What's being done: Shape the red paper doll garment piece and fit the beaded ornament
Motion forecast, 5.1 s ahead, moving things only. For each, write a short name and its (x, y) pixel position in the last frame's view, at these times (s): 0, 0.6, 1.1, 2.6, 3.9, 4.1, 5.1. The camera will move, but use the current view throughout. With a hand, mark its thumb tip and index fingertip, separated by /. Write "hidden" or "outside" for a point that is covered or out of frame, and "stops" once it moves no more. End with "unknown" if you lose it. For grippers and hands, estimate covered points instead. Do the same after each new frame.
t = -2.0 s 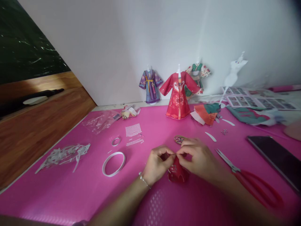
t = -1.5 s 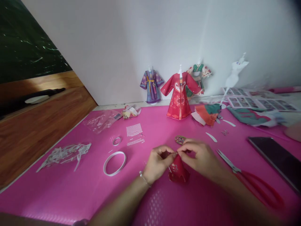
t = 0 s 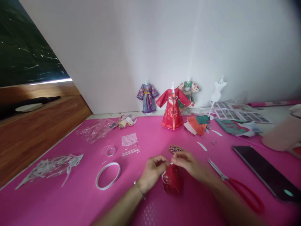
right hand: (172, 159)/(176, 166) (173, 163)/(175, 167) (173, 164)/(176, 167) (173, 166)/(177, 168) (173, 162)/(173, 166) (173, 161)/(172, 167) (175, 163)/(175, 168)

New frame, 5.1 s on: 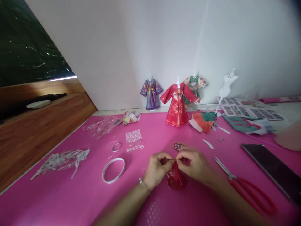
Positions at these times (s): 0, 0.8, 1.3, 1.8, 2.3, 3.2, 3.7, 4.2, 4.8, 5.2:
red doll garment piece with gold pattern: (176, 176) (177, 174) (176, 171) (175, 169) (176, 170) (174, 173) (174, 172) (177, 174) (179, 178) (179, 180)
left hand: (176, 161)/(174, 164) (175, 160)/(173, 161) (172, 157)/(169, 157) (167, 161)/(170, 156) (162, 153)/(165, 150) unknown
right hand: (180, 159)/(179, 165) (181, 154)/(179, 157) (180, 157)/(179, 161) (175, 155)/(180, 159) (173, 153)/(176, 155) (170, 160)/(170, 157) (169, 160)/(169, 156) (170, 159)/(170, 158) (178, 160)/(178, 165) (178, 159)/(175, 162)

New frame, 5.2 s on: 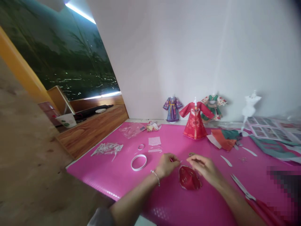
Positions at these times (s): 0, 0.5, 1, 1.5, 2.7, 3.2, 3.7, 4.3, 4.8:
red doll garment piece with gold pattern: (190, 178) (189, 178) (188, 179) (188, 177) (191, 177) (196, 175) (190, 173) stops
left hand: (177, 162)/(178, 164) (124, 139)/(122, 137) (122, 140)/(120, 138) (139, 134)/(137, 133) (187, 168)/(186, 168) (199, 168)/(195, 165) (189, 161)/(186, 160) (188, 162)/(183, 164) (187, 163)/(183, 166)
right hand: (190, 161)/(187, 164) (189, 162)/(187, 164) (188, 162)/(187, 166) (189, 157)/(189, 162) (188, 153)/(188, 153) (197, 146)/(188, 152) (191, 161)/(187, 150) (192, 165)/(186, 153) (191, 165)/(186, 154)

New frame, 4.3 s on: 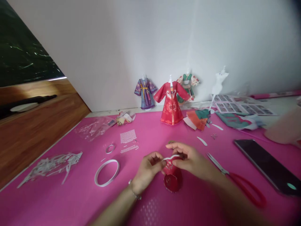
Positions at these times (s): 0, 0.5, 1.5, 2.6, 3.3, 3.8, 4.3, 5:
red doll garment piece with gold pattern: (172, 175) (172, 176) (171, 178) (173, 184) (173, 187) stops
left hand: (170, 161)/(164, 164) (169, 163)/(165, 167) (169, 164)/(164, 167) (170, 169)/(169, 171) (172, 174)/(170, 176) stops
right hand: (174, 162)/(166, 148) (173, 163)/(166, 149) (172, 164)/(165, 150) (172, 166)/(173, 169) (171, 171)/(175, 174) stops

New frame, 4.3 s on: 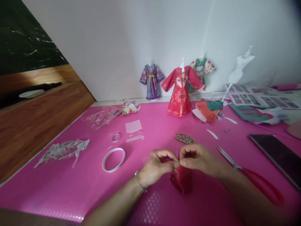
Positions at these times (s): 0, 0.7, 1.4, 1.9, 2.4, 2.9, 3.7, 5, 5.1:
red doll garment piece with gold pattern: (182, 178) (181, 178) (180, 175) (177, 171) (177, 171) (177, 172) (176, 167) (173, 161) (173, 160)
left hand: (181, 165)/(178, 167) (182, 166)/(178, 168) (178, 160)/(175, 162) (173, 153)/(173, 156) (172, 154)/(173, 158) (173, 156)/(174, 160) (172, 153)/(170, 154) (173, 148)/(168, 147) (175, 150)/(170, 149)
right hand: (179, 162)/(182, 165) (180, 163)/(182, 166) (178, 158)/(178, 156) (178, 152)/(177, 157) (178, 152)/(178, 158) (180, 153)/(181, 160) (181, 150)/(182, 155) (178, 147)/(179, 153) (178, 147)/(178, 153)

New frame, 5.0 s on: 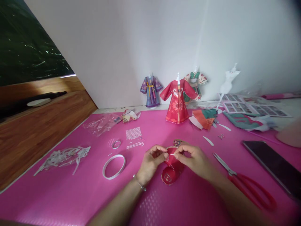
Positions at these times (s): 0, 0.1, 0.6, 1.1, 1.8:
left hand: (171, 154)/(167, 153) (172, 156)/(168, 155) (172, 158)/(168, 160) (170, 156)/(166, 158) (159, 151)/(159, 154)

